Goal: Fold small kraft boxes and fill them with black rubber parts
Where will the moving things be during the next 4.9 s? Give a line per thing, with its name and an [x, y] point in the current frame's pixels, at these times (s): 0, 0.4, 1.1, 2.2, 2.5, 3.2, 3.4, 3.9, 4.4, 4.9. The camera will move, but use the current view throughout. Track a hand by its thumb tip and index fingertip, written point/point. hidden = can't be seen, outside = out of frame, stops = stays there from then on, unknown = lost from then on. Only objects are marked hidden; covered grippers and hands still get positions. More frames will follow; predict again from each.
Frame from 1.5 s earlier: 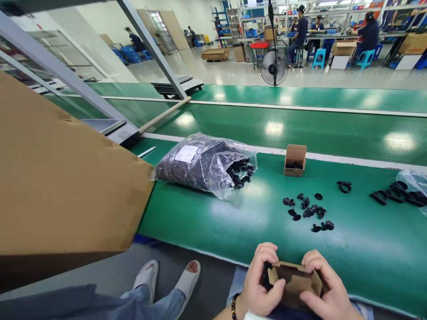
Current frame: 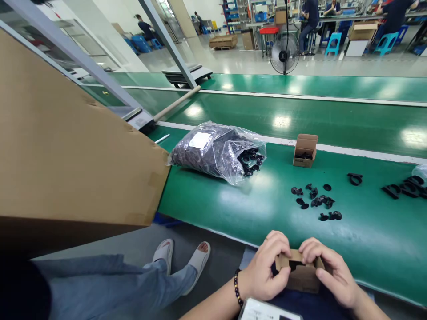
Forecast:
small kraft box: [300, 269] [301, 273] [300, 282] [281, 276] [285, 275] [294, 287] [291, 294] [288, 301] [292, 302] [298, 309]
left hand: [286, 270]/[290, 263] [288, 273]/[285, 267] [289, 282]/[290, 264] [278, 313]/[266, 271] [279, 281]/[270, 243] outside/[295, 308] outside/[293, 313] outside/[285, 305] outside/[291, 316] outside
right hand: [319, 274]/[310, 268] [324, 278]/[318, 273] [317, 299]/[306, 270] [279, 299]/[281, 270] [293, 287]/[283, 271] [307, 292]/[310, 263] [301, 303]/[291, 282] [298, 306]/[297, 296] outside outside/[317, 289]

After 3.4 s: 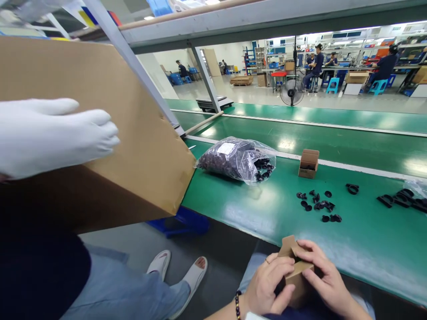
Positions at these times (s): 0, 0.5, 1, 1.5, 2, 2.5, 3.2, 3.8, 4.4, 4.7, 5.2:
small kraft box: [296, 267] [293, 273] [296, 280] [301, 260] [304, 241] [284, 208] [294, 212] [291, 209] [337, 166] [329, 168] [326, 166]
black rubber ring clip: [352, 188] [352, 188] [352, 188] [352, 188] [352, 188] [352, 188] [352, 188] [352, 188] [348, 183] [346, 181] [330, 162]
left hand: [292, 291]/[297, 272] [288, 289]/[290, 272] [298, 309]/[295, 294] [298, 290]/[294, 243] [297, 250]/[302, 209] [277, 200]/[288, 201] [285, 205]/[296, 208] [283, 200]/[290, 195] [308, 183]/[308, 181] [311, 174]/[313, 170] [322, 171]/[325, 175]
right hand: [304, 270]/[296, 255] [301, 271]/[301, 268] [300, 289]/[292, 291] [313, 277]/[315, 240] [322, 255]/[321, 213] [293, 228]/[282, 216] [288, 235]/[280, 211] [287, 223]/[280, 217] [339, 177]/[332, 178] [349, 179]/[346, 180] [339, 166]/[331, 166]

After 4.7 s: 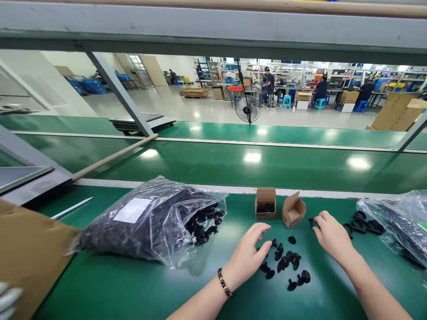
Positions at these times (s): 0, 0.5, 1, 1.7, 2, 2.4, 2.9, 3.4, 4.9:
black rubber ring clip: [314, 222] [293, 206] [287, 211] [287, 211] hidden hidden hidden hidden hidden
black rubber ring clip: [348, 231] [348, 231] [338, 224] [320, 211] [291, 213] hidden hidden hidden hidden
black rubber ring clip: hidden hidden hidden hidden [350, 213] [350, 213] [328, 215] [315, 206] hidden
black rubber ring clip: hidden hidden hidden hidden hidden hidden hidden [346, 206] [284, 207]
left hand: [271, 242]/[274, 230] [286, 222]/[290, 225] [281, 220]/[285, 223] [281, 220]/[285, 223] [282, 219]/[284, 222] [282, 218]/[285, 220] [281, 219]/[284, 223] stops
right hand: [317, 225]/[314, 225] [303, 214]/[295, 214] [326, 215]/[319, 211] [327, 221]/[322, 218] [300, 212]/[292, 209] [325, 212]/[319, 208] [338, 222]/[335, 214] [319, 216]/[314, 214] [292, 218]/[287, 215]

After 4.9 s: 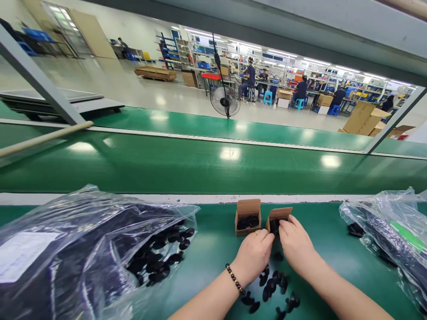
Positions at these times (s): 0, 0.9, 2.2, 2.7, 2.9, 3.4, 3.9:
small kraft box: [278, 221] [282, 227] [271, 223] outside hidden hidden hidden
small kraft box: [248, 218] [248, 218] [247, 225] outside hidden hidden hidden
black rubber ring clip: [355, 229] [339, 224] hidden hidden hidden hidden hidden
left hand: [270, 239]/[272, 244] [274, 240]/[273, 244] [247, 247]/[244, 218] unknown
right hand: [283, 235]/[276, 232] [338, 228]/[336, 222] [275, 236]/[273, 214] outside unknown

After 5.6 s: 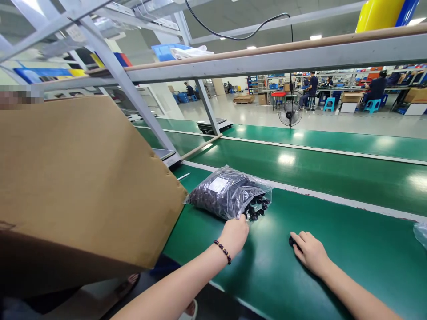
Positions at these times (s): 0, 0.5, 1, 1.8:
clear bag of black parts with white label: [229, 194] [228, 194] [230, 185] [307, 243]
bunch of small black rubber parts: [294, 242] [262, 212] hidden hidden
left hand: [240, 229]/[243, 231] [243, 226]/[242, 231] [211, 199]/[208, 208] [262, 190]/[256, 202]
right hand: [298, 245]/[292, 238] [261, 213]/[257, 212] unknown

